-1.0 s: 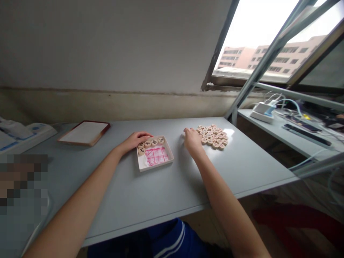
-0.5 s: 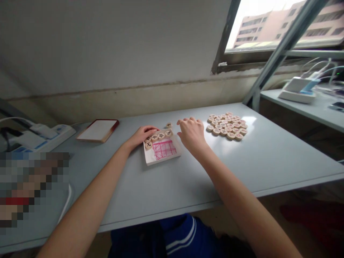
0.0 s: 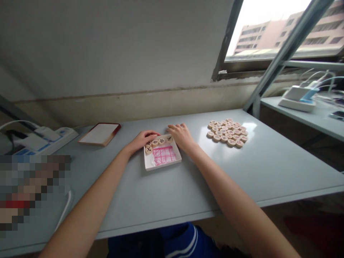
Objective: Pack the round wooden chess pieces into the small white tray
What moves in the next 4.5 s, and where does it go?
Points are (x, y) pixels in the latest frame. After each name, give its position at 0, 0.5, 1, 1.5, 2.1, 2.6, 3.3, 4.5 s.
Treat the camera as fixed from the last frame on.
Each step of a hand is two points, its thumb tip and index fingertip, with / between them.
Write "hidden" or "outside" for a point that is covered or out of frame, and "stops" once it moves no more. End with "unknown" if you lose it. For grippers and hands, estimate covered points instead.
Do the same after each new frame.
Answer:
round wooden chess piece: (169, 129) (167, 137) (155, 147) (151, 151) stops
round wooden chess piece: hidden hidden hidden hidden (199, 133) (166, 143) (164, 145) (164, 146)
right hand: (173, 133)/(168, 132) (168, 136)/(166, 135) (157, 150)/(159, 147) (195, 127)/(198, 126) (197, 133)/(199, 129) (161, 149)/(164, 144) (164, 146)/(166, 148) (177, 142)/(176, 137)

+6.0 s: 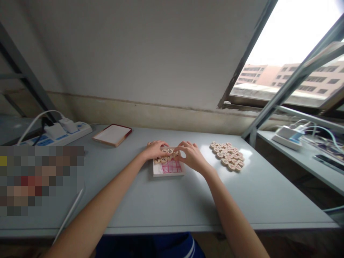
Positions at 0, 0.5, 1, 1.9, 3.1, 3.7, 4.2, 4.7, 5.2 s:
round wooden chess piece: hidden hidden hidden hidden hidden (207, 149) (194, 147) (169, 157) (156, 164)
left hand: (170, 155)/(168, 148) (171, 150)/(168, 147) (168, 150)/(167, 147) (162, 158)/(166, 146) (170, 150)/(168, 145) (172, 152)/(168, 146) (173, 154)/(169, 146) (170, 151)/(170, 147) (167, 147)/(169, 146)
right hand: (176, 156)/(174, 152) (177, 153)/(177, 155) (177, 153)/(176, 155) (171, 159)/(171, 160) (212, 149)/(211, 148) (208, 148)/(205, 153) (195, 147)/(194, 146) (170, 160)/(167, 155) (164, 165)/(164, 158)

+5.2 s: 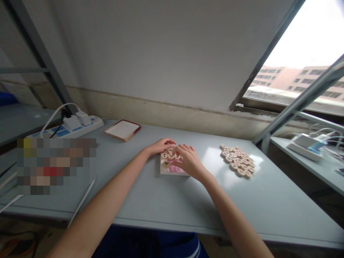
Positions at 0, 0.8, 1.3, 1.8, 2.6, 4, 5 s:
round wooden chess piece: hidden hidden hidden (215, 150) (179, 155) (171, 162) (171, 162)
round wooden chess piece: hidden hidden hidden hidden hidden (221, 153) (191, 145)
right hand: (171, 163)/(172, 156) (194, 144)/(192, 139) (220, 151)/(223, 147) (215, 148)/(219, 144) (181, 157)/(182, 153) (222, 153)/(223, 152) (191, 148)/(190, 143)

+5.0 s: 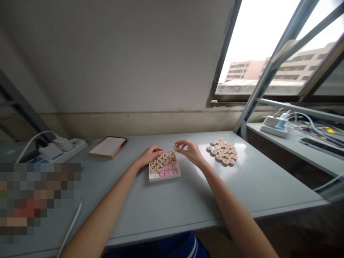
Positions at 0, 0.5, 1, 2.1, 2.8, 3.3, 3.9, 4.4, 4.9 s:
round wooden chess piece: (176, 147) (167, 163) (166, 166) stops
round wooden chess piece: hidden hidden hidden (203, 150) (172, 162) (174, 166) stops
round wooden chess piece: hidden hidden hidden hidden hidden hidden (211, 159) (203, 158) (165, 166)
left hand: (162, 152)/(164, 152) (163, 152)/(164, 152) (162, 152)/(163, 152) (163, 152)/(163, 151) (170, 163)/(168, 152) (169, 162)/(168, 152) (171, 158)/(168, 152) (170, 153)/(168, 152) (157, 148)/(158, 152)
right hand: (176, 150)/(175, 146) (169, 166)/(163, 162) (170, 167)/(173, 166) (204, 149)/(205, 150) (175, 166)/(172, 162) (175, 164)/(175, 164) (211, 159)/(210, 153) (203, 159)/(202, 156) (161, 171)/(160, 161)

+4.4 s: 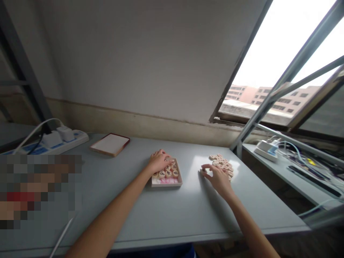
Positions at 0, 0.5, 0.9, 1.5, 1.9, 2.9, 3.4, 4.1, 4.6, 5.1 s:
round wooden chess piece: (203, 171) (166, 173) (163, 176) (161, 179) (157, 180) stops
round wooden chess piece: hidden hidden hidden hidden hidden hidden (203, 179) (170, 182) (162, 180) (162, 180)
left hand: (173, 161)/(171, 159) (161, 153)/(160, 158) stops
right hand: (203, 171)/(202, 168) (165, 178)/(164, 168) (164, 177)/(164, 175) (164, 173)/(165, 182) (161, 176)/(164, 178) (203, 169)/(203, 163) (207, 181)/(203, 180) (170, 185)/(170, 181) (224, 171)/(222, 167) (214, 174)/(212, 173)

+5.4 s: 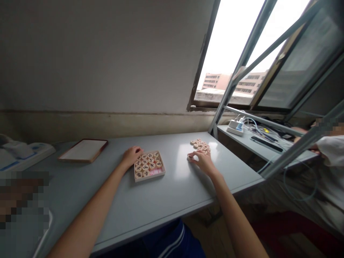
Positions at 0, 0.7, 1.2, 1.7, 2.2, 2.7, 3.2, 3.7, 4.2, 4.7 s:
round wooden chess piece: (190, 156) (157, 165) (154, 168) (155, 170) (153, 172) stops
round wooden chess piece: hidden hidden hidden hidden (195, 144) (192, 144) (189, 144) (185, 149) (176, 153) (170, 154)
right hand: (190, 159)/(190, 159) (156, 169)/(157, 168) (153, 170)/(153, 166) (155, 169)/(157, 169) (169, 156)/(166, 156) (190, 147)/(190, 143) (191, 148)/(187, 144) (184, 149)/(184, 151) (178, 155)/(174, 152) (169, 156)/(167, 152)

